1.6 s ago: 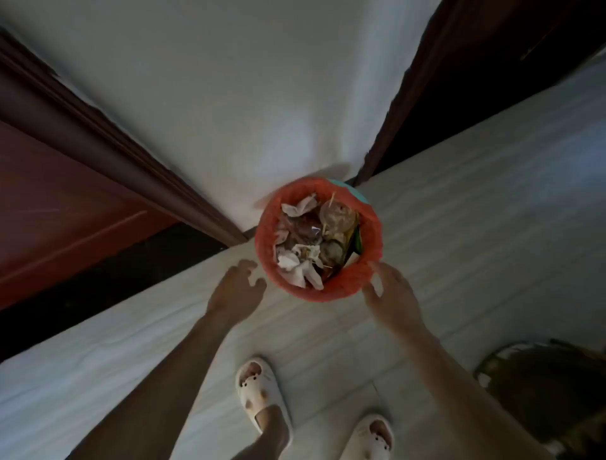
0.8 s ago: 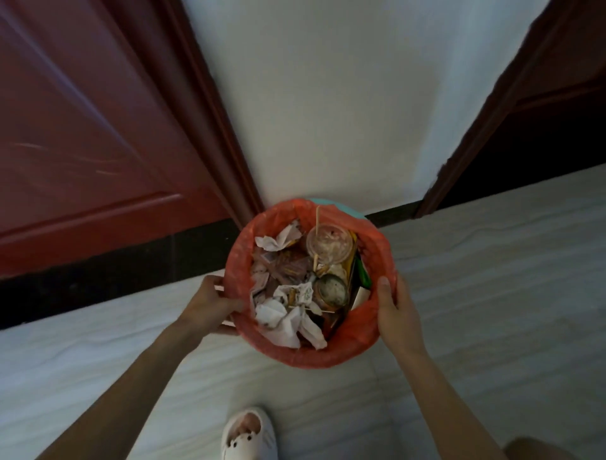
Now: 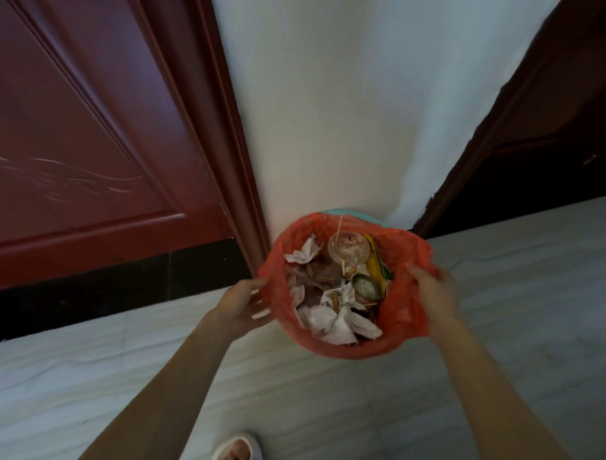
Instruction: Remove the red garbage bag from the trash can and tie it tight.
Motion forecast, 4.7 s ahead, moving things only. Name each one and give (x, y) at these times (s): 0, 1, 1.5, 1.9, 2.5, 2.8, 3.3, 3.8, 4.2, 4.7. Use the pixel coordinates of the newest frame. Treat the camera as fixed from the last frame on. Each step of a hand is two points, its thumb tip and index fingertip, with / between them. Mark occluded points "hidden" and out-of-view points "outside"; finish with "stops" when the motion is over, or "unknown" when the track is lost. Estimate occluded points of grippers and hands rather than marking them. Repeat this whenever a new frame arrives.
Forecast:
red garbage bag: (343, 286) (352, 288) (350, 290) (340, 287) (347, 300) (350, 297) (341, 299) (339, 299) (343, 300) (346, 301)
left hand: (273, 282)/(274, 283) (351, 224)/(341, 224) (361, 231)/(353, 234) (335, 209)/(334, 213) (374, 243)/(371, 237) (358, 278)/(367, 238) (350, 241)/(347, 263) (327, 234)/(336, 242) (327, 236)/(343, 241) (312, 234)/(316, 245)
right hand: (406, 267)/(408, 268) (368, 223)/(367, 219) (358, 241)/(358, 214) (357, 240)/(358, 229) (346, 249)/(343, 237) (363, 234)/(346, 244) (356, 257)/(354, 250) (350, 258)/(344, 247) (383, 254)/(365, 257) (373, 250)/(372, 276)

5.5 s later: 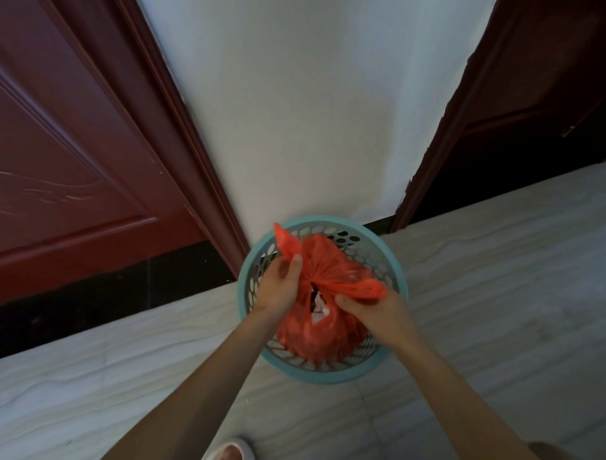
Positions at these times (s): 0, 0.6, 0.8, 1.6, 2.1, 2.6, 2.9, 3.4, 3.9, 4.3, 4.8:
red garbage bag: (322, 302) (317, 302) (319, 309) (326, 320) (323, 319) (321, 318) (322, 318) (320, 319) (321, 320) (324, 317) (328, 316)
left hand: (299, 252)/(302, 258) (300, 232)/(305, 253) (297, 254)/(301, 277) (315, 282)/(316, 268) (314, 294)/(314, 293) (316, 294)/(318, 286) (322, 293)/(317, 289) (318, 292)/(322, 290) (320, 289)/(319, 293) (319, 280)/(322, 290) (313, 287)/(310, 288)
right hand: (336, 296)/(341, 279) (331, 246)/(334, 273) (340, 276)/(347, 300) (333, 304)/(332, 294) (333, 287)/(333, 291) (320, 297)/(319, 298) (324, 273)/(319, 286) (324, 276)/(319, 279) (325, 294)/(326, 282) (324, 284)/(329, 277) (345, 289)/(348, 286)

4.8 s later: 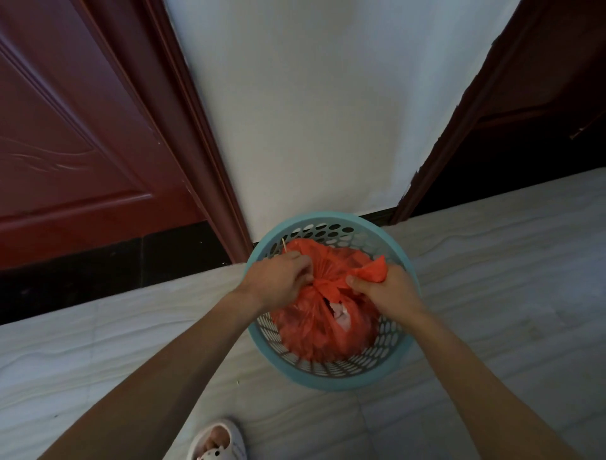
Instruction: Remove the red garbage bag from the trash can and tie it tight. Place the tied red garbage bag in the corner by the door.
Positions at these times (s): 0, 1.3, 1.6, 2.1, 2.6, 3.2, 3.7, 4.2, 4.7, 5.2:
red garbage bag: (326, 304) (332, 308) (331, 308) (330, 308) (331, 308) (313, 303) (320, 223) hidden hidden hidden
left hand: (312, 274)/(309, 275) (327, 286)/(328, 279) (328, 289)/(330, 284) (320, 290)/(326, 283) (316, 293)/(320, 279) (279, 298)/(254, 257) (266, 288)/(252, 247) unknown
right hand: (345, 278)/(349, 274) (367, 264)/(364, 271) (368, 264)/(364, 269) (351, 287)/(367, 284) (354, 258)/(353, 278) (321, 231)/(324, 254) (331, 140)/(342, 178) unknown

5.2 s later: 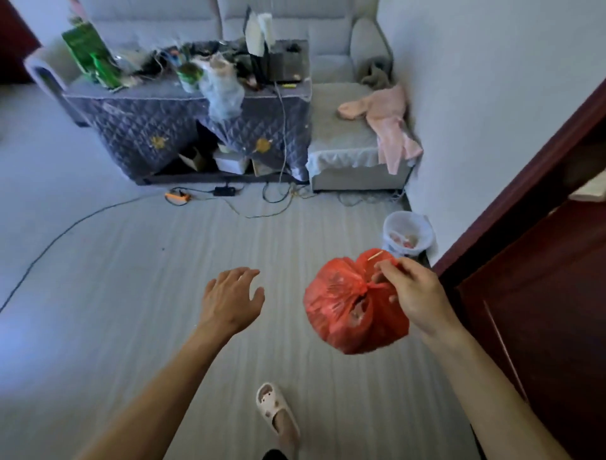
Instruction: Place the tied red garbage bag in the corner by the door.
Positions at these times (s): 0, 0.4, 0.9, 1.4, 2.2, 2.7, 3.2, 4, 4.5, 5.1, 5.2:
red garbage bag: (354, 304) (201, 219) (106, 139) (27, 107) outside outside outside outside outside (14, 11) (25, 18)
left hand: (261, 287)/(256, 269) (148, 230)/(149, 225) (67, 165)/(67, 167) outside outside outside outside outside outside (2, 8)/(9, 11) (13, 13)/(20, 15)
right hand: (381, 266)/(375, 276) (209, 165)/(203, 177) (85, 98)/(86, 108) (6, 71)/(7, 79) outside outside outside outside outside (13, 7)/(11, 8) (23, 13)/(22, 16)

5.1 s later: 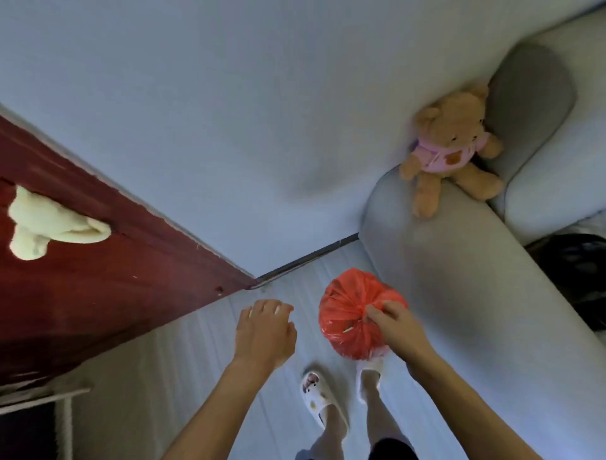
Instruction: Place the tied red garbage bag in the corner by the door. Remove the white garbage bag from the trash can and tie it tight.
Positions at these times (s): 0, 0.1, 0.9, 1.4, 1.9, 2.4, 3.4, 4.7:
red garbage bag: (358, 314) (354, 295) (343, 259) (346, 259) (346, 259) hidden hidden hidden
left hand: (291, 318)/(292, 300) (295, 297)/(297, 278) (295, 239)/(303, 212) (306, 277)/(304, 257) (448, 380)/(443, 337) unknown
right hand: (365, 305)/(363, 317) (357, 288)/(358, 301) (355, 248)/(355, 256) (372, 258)/(373, 255) outside unknown

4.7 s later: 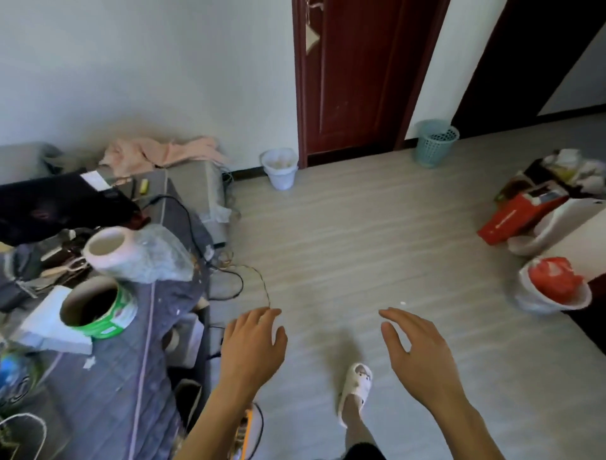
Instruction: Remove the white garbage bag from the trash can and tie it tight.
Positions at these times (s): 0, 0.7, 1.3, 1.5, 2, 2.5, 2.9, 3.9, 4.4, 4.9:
left hand: (280, 327)/(277, 309) (264, 142)/(260, 141) (259, 98)/(256, 99) (260, 97)/(258, 98) (266, 124)/(264, 127) (267, 159)/(259, 160) stops
right hand: (385, 327)/(378, 312) (316, 121)/(313, 124) (295, 81)/(293, 84) (292, 80)/(291, 84) (289, 114)/(289, 118) (291, 153)/(295, 154) (294, 156)/(295, 156) (293, 154)/(291, 159) (293, 156)/(295, 156) (290, 150)/(291, 152)

